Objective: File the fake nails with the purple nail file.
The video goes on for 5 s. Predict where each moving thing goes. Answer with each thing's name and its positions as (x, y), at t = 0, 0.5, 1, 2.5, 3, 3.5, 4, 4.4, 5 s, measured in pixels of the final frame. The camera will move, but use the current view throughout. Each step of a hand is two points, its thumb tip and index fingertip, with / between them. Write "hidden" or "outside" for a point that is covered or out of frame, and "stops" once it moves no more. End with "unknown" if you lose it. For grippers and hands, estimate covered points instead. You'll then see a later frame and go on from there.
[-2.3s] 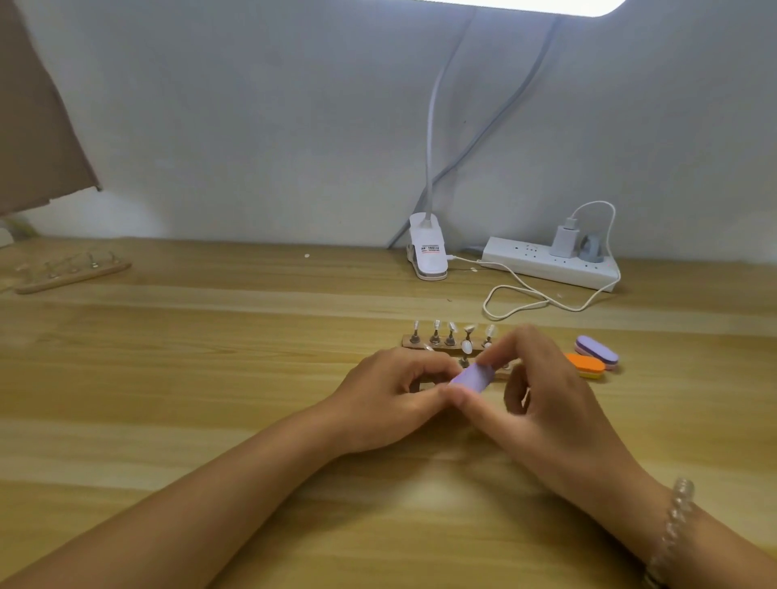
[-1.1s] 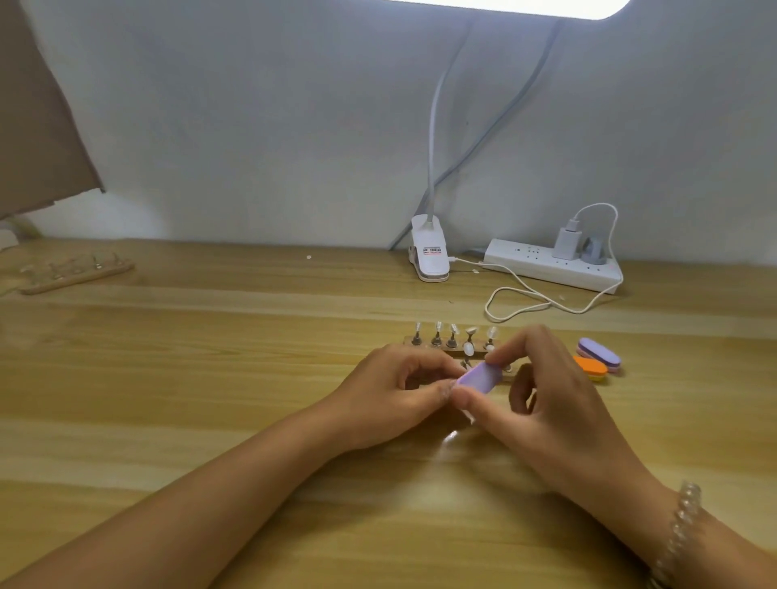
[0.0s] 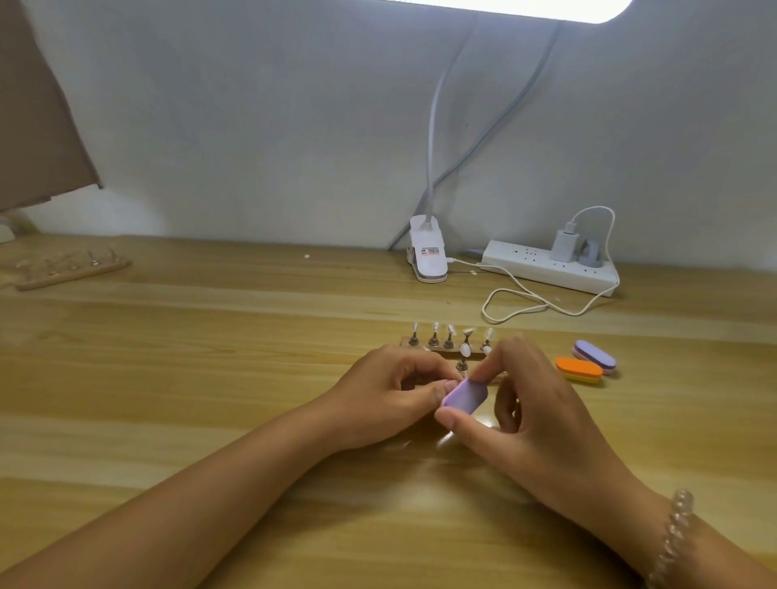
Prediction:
purple and pink nail buffer: (465, 396) (469, 389) (480, 377) (475, 380) (493, 363) (471, 395) (493, 369) (472, 388) (471, 377)
left hand: (451, 381)/(464, 391) (449, 380)/(460, 386) (451, 381)/(463, 387) (461, 393)/(465, 392) (463, 395)/(467, 390) (458, 397)/(464, 392) (460, 391)/(473, 384) (456, 392)/(467, 390) (451, 385)/(464, 385)
right hand: (439, 412)/(473, 382) (446, 402)/(480, 376) (450, 391)/(490, 371) (451, 383)/(482, 371) (470, 370)/(502, 353) (444, 410)/(478, 380) (471, 381)/(487, 355) (448, 399)/(470, 375) (451, 388)/(468, 363)

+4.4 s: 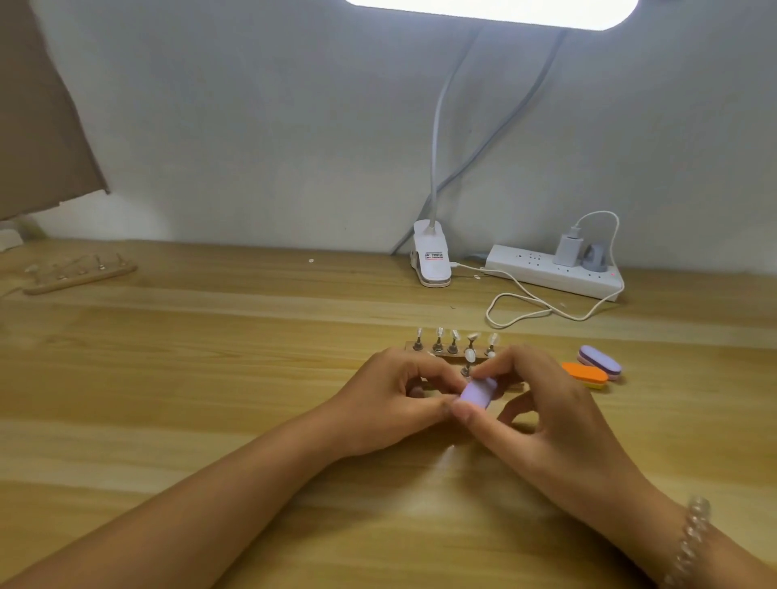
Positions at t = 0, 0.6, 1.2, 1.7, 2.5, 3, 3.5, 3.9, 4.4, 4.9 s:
purple and pink nail buffer: (477, 393) (476, 383) (483, 378) (472, 385) (480, 380) (488, 378) (478, 377) (491, 373) (476, 378) (488, 379)
right hand: (453, 405)/(475, 380) (456, 394)/(473, 368) (464, 395)/(484, 366) (456, 403)/(476, 364) (463, 384)/(484, 365) (463, 388)/(486, 367) (455, 394)/(483, 370) (480, 380)/(497, 362) (455, 394)/(479, 369) (466, 387)/(489, 372)

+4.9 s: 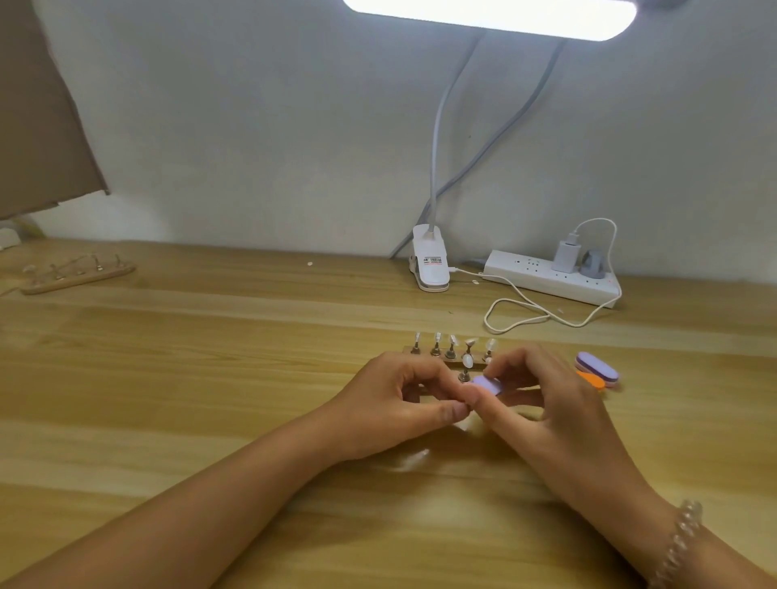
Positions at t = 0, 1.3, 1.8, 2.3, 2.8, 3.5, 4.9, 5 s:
purple and pink nail buffer: (486, 385) (492, 383) (483, 388) (524, 351) (473, 381) (477, 374) (469, 376) (471, 375)
left hand: (469, 404)/(473, 403) (468, 404)/(468, 402) (462, 394)/(466, 388) (471, 391)/(474, 385) (459, 384)/(473, 384) (460, 381)/(466, 394) (453, 371)/(459, 398) (452, 372)/(456, 399)
right hand: (464, 392)/(487, 378) (464, 396)/(491, 367) (460, 400)/(491, 381) (512, 357)/(527, 357) (452, 397)/(482, 380) (460, 389)/(485, 373) (459, 397)/(479, 380) (459, 394)/(482, 379)

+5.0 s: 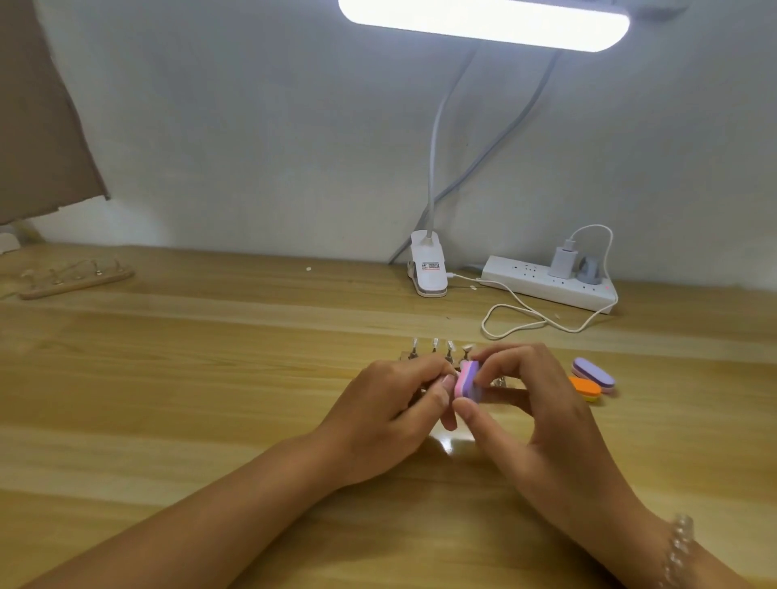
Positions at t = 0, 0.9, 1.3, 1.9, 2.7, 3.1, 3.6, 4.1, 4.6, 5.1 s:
purple and pink nail buffer: (467, 381) (470, 391) (524, 373) (515, 432) (528, 413) (524, 417) (518, 419) (513, 426) (506, 381) (475, 377)
fake nail on metal holder: hidden hidden (474, 388) (455, 402) (462, 390) (459, 396) (444, 373) stops
fake nail on metal holder: hidden hidden hidden hidden (426, 377) (443, 397) (438, 386) (432, 380) (459, 387) (470, 390)
left hand: (449, 378)/(453, 405) (451, 386)/(453, 403) (461, 383)/(473, 392) (444, 396)/(463, 421) (434, 388)/(424, 376) (450, 414)/(449, 391) (444, 402)/(444, 382) (435, 385)/(424, 374) (458, 396)/(465, 397) (461, 394)/(465, 393)
right hand: (456, 401)/(479, 385) (451, 406)/(475, 386) (522, 348)/(504, 358) (460, 411)/(456, 395) (473, 405)/(473, 387) (468, 411)/(469, 389) (471, 414)/(466, 369) (479, 438)/(492, 402) (482, 384)/(496, 371) (485, 389)/(452, 372)

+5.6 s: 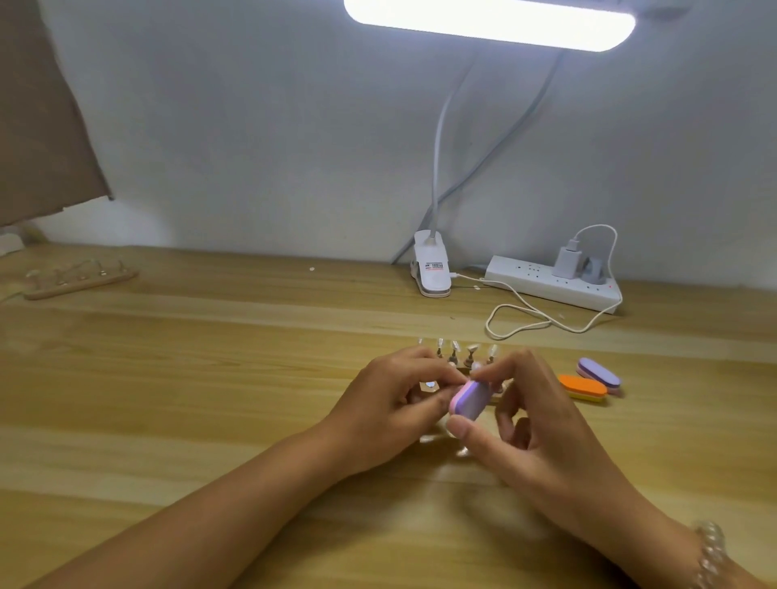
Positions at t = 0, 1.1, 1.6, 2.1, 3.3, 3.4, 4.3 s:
purple and pink nail buffer: (470, 400) (472, 397) (489, 382) (494, 380) (527, 353) (499, 365) (482, 382)
left hand: (458, 391)/(472, 387) (454, 394)/(472, 391) (466, 394)/(478, 393) (469, 397)/(478, 395) (466, 394)/(475, 399) (461, 389)/(468, 390) (459, 390)/(473, 406)
right hand: (454, 425)/(474, 385) (447, 415)/(474, 386) (464, 398)/(489, 374) (470, 390)/(498, 377) (506, 364)/(530, 337) (483, 382)/(507, 351) (461, 408)/(488, 372)

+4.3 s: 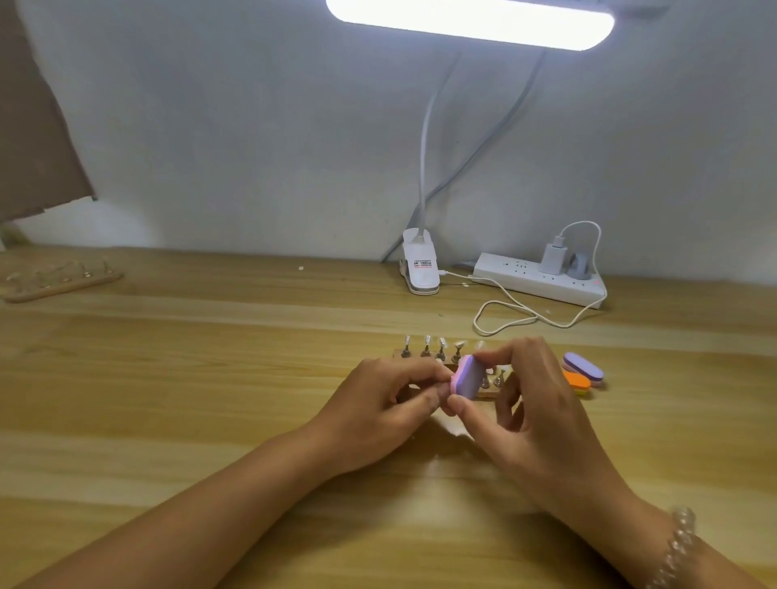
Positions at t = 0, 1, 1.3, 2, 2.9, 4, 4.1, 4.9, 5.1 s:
purple and pink nail buffer: (467, 378) (470, 383) (471, 382) (474, 386) (455, 396) (457, 391) (449, 404) (476, 376) (464, 384)
left hand: (445, 386)/(459, 401) (444, 381)/(446, 409) (444, 381)/(443, 407) (443, 384)/(452, 402) (439, 384)/(449, 395) (436, 386)/(458, 398) (432, 394)/(458, 401) (445, 391)/(465, 396) (437, 395)/(458, 399)
right hand: (447, 404)/(473, 367) (455, 407)/(481, 374) (452, 409)/(476, 373) (454, 410)/(477, 377) (434, 416)/(466, 387) (438, 422)/(459, 377) (431, 434)/(452, 388) (459, 388)/(484, 369) (445, 403)/(468, 377)

